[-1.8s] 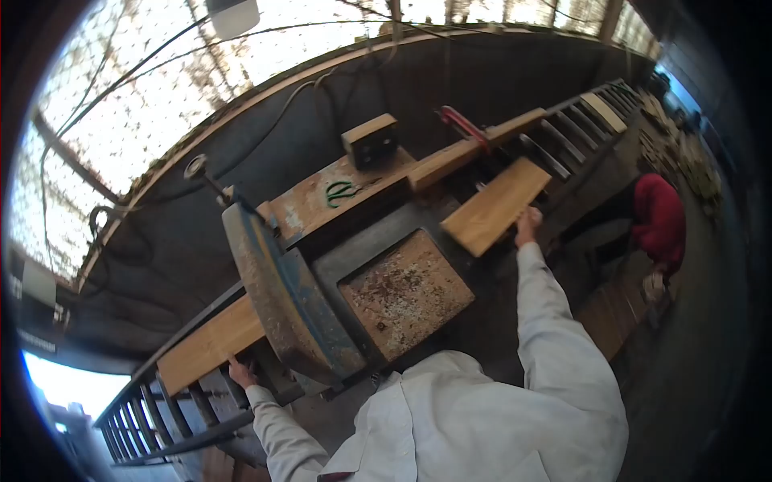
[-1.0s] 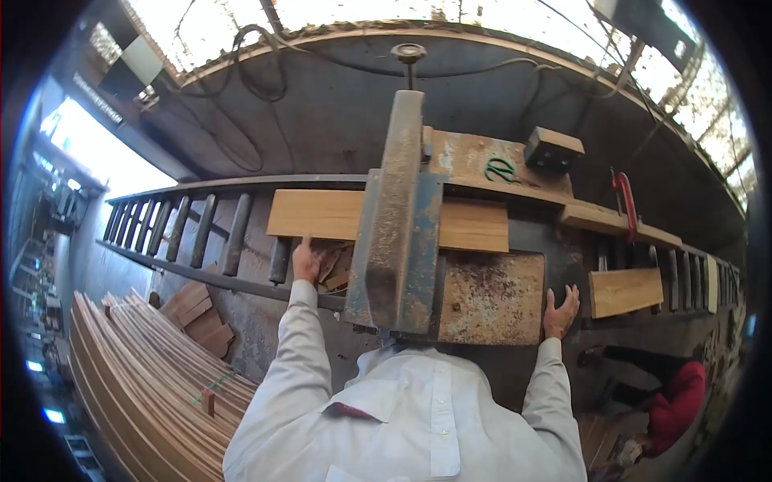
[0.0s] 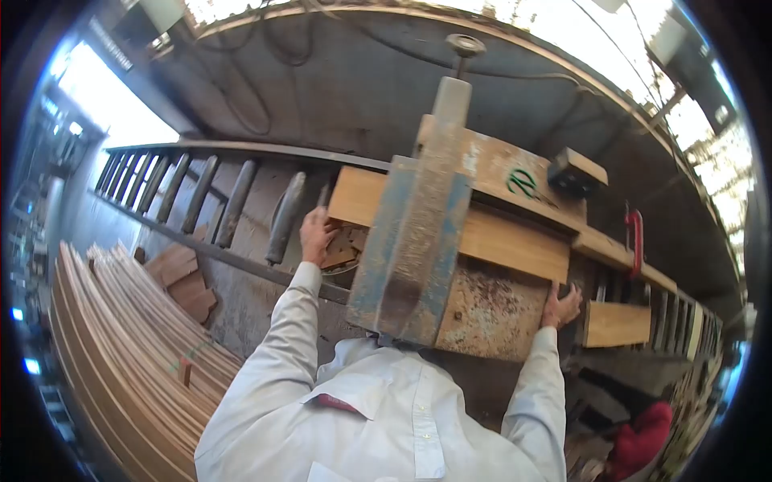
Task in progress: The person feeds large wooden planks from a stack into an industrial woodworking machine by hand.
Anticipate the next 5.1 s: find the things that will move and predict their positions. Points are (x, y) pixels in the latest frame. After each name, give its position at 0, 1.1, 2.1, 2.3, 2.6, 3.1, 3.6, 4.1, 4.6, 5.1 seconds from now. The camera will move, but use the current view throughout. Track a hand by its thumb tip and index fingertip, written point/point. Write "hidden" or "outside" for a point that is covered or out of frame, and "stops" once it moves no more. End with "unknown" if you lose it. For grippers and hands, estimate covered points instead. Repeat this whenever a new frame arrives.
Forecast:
wide wooden plank: (464, 229) (466, 224) (448, 232) (449, 230) (456, 224) (508, 243) (505, 256) (520, 262) (626, 327) (648, 329)
short wooden offcut: hidden hidden hidden hidden hidden (297, 192) (276, 179) (309, 176) (476, 277) (602, 330)
left hand: (320, 210)/(327, 211) (325, 212)/(327, 210) (333, 208)/(335, 210) (336, 208)/(339, 212) (334, 213)/(341, 217) (261, 220)/(266, 217) (228, 235)/(240, 224) (216, 232)/(225, 203) (418, 277)/(421, 254) (604, 315)/(599, 319)

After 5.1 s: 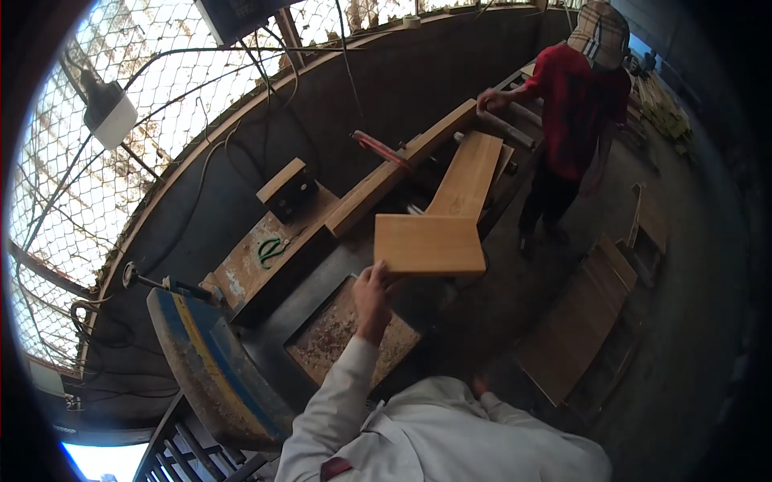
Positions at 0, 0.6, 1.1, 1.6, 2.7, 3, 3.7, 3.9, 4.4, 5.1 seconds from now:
short wooden offcut: (428, 245) (464, 195) hidden hidden hidden hidden hidden hidden hidden hidden
left hand: (380, 262)/(388, 264) (425, 385)/(425, 389) (368, 472)/(369, 473) outside unknown
right hand: (469, 380)/(474, 377) (483, 362)/(486, 360) (388, 384)/(389, 379) (418, 422)/(412, 416) outside outside outside outside unknown

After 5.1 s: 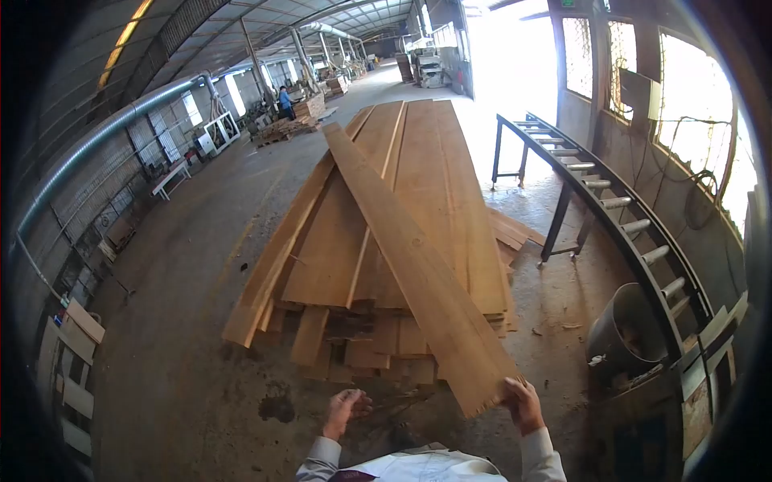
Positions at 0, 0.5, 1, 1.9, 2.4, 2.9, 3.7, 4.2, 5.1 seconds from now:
long wooden plank: (409, 259) (509, 365) (554, 384) (644, 285) (696, 323) (692, 307) (705, 308) (692, 296) (681, 271)
left hand: (357, 391)/(363, 394) (430, 337)/(446, 343) (511, 340)/(507, 339) (640, 280)/(640, 282) (670, 297)/(667, 303) (687, 294)/(680, 301) stops
right hand: (512, 382)/(504, 378) (645, 467)/(637, 466) (653, 478)/outside unknown

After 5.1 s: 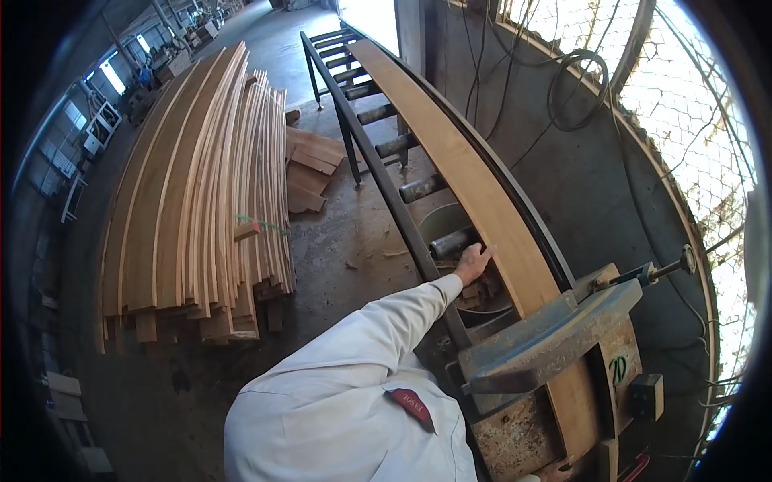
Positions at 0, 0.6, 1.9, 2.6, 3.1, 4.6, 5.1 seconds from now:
long wooden plank: (489, 211) (516, 253) (489, 208) (519, 263) (544, 288) (544, 291) (542, 296)
left hand: (495, 246)/(483, 255) (487, 251)/(485, 250) (473, 249)/(482, 236) (491, 232)/(491, 236) (502, 256)/(501, 260) (499, 247)/(495, 251) (500, 248)/(495, 248)
right hand: (576, 458)/(571, 466) (548, 435)/(556, 428) outside (561, 460)/(570, 472) (573, 458)/(576, 469) (570, 455)/(576, 467) (569, 420)/(560, 416)

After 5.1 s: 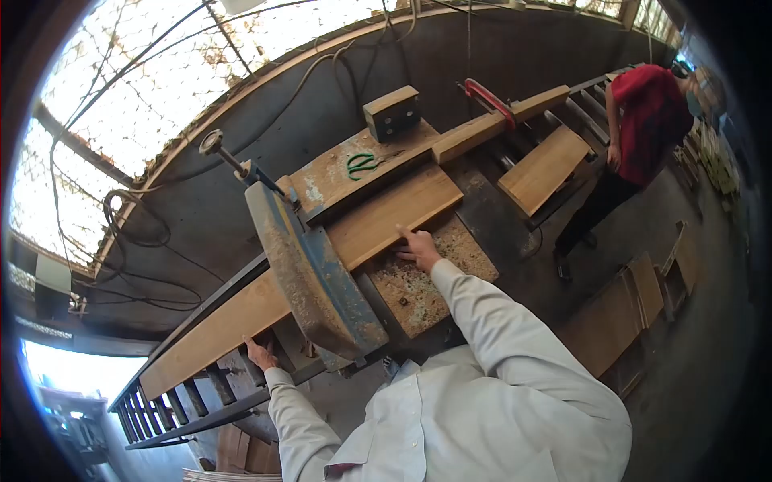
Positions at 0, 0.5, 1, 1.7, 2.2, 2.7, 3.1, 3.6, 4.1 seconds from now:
long wooden plank: (271, 296) (232, 323) (223, 330) (274, 301) (299, 278) (290, 279) (276, 291) (270, 292) (279, 287)
cut wooden board: hidden (432, 232) (548, 167) (544, 153) (544, 153) hidden hidden hidden hidden
left hand: (243, 334)/(250, 332) (243, 336)/(255, 332) (266, 340)/(245, 335) (256, 347)/(262, 340) (262, 320)/(270, 318) (246, 329)/(257, 324) (243, 332)/(251, 332) stops
right hand: (399, 227)/(402, 233) (446, 247)/(444, 250) (552, 189)/(551, 185) (462, 228)/(476, 207) (445, 211)/(468, 190) (445, 208)/(462, 193) (449, 209)/(465, 193) (457, 201)/(466, 196) (390, 226)/(395, 231)

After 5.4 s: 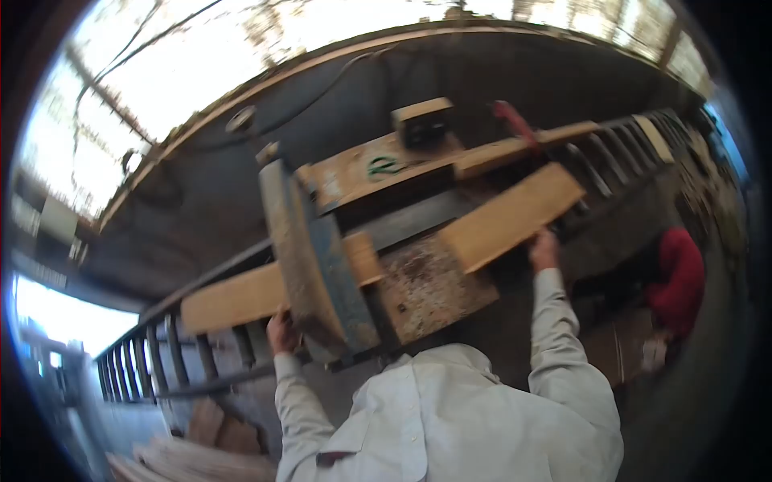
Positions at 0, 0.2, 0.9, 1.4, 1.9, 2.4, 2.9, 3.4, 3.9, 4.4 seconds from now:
long wooden plank: (268, 289) (284, 284) (319, 265) (344, 247) (334, 251) (338, 250) (334, 251) (344, 248) (348, 245) (411, 231)
cut wooden board: (511, 217) (554, 199) (572, 190) stops
left hand: (283, 307)/(289, 306) (267, 311)/(277, 312) (247, 314)/(253, 311) (263, 298)/(267, 296) (244, 306)/(252, 307) (245, 306)/(252, 305) (244, 308)/(252, 307) (251, 302)/(259, 299) (255, 305)/(260, 300) (206, 385)/(210, 373)
right hand: (539, 225)/(531, 226) (564, 214)/(563, 213) (464, 236)/(482, 221) (456, 225)/(481, 212) (457, 224)/(480, 212) (462, 227)/(480, 216) (464, 224)/(478, 217) (405, 237)/(407, 239) (404, 237)/(408, 240) (406, 249)/(411, 250)

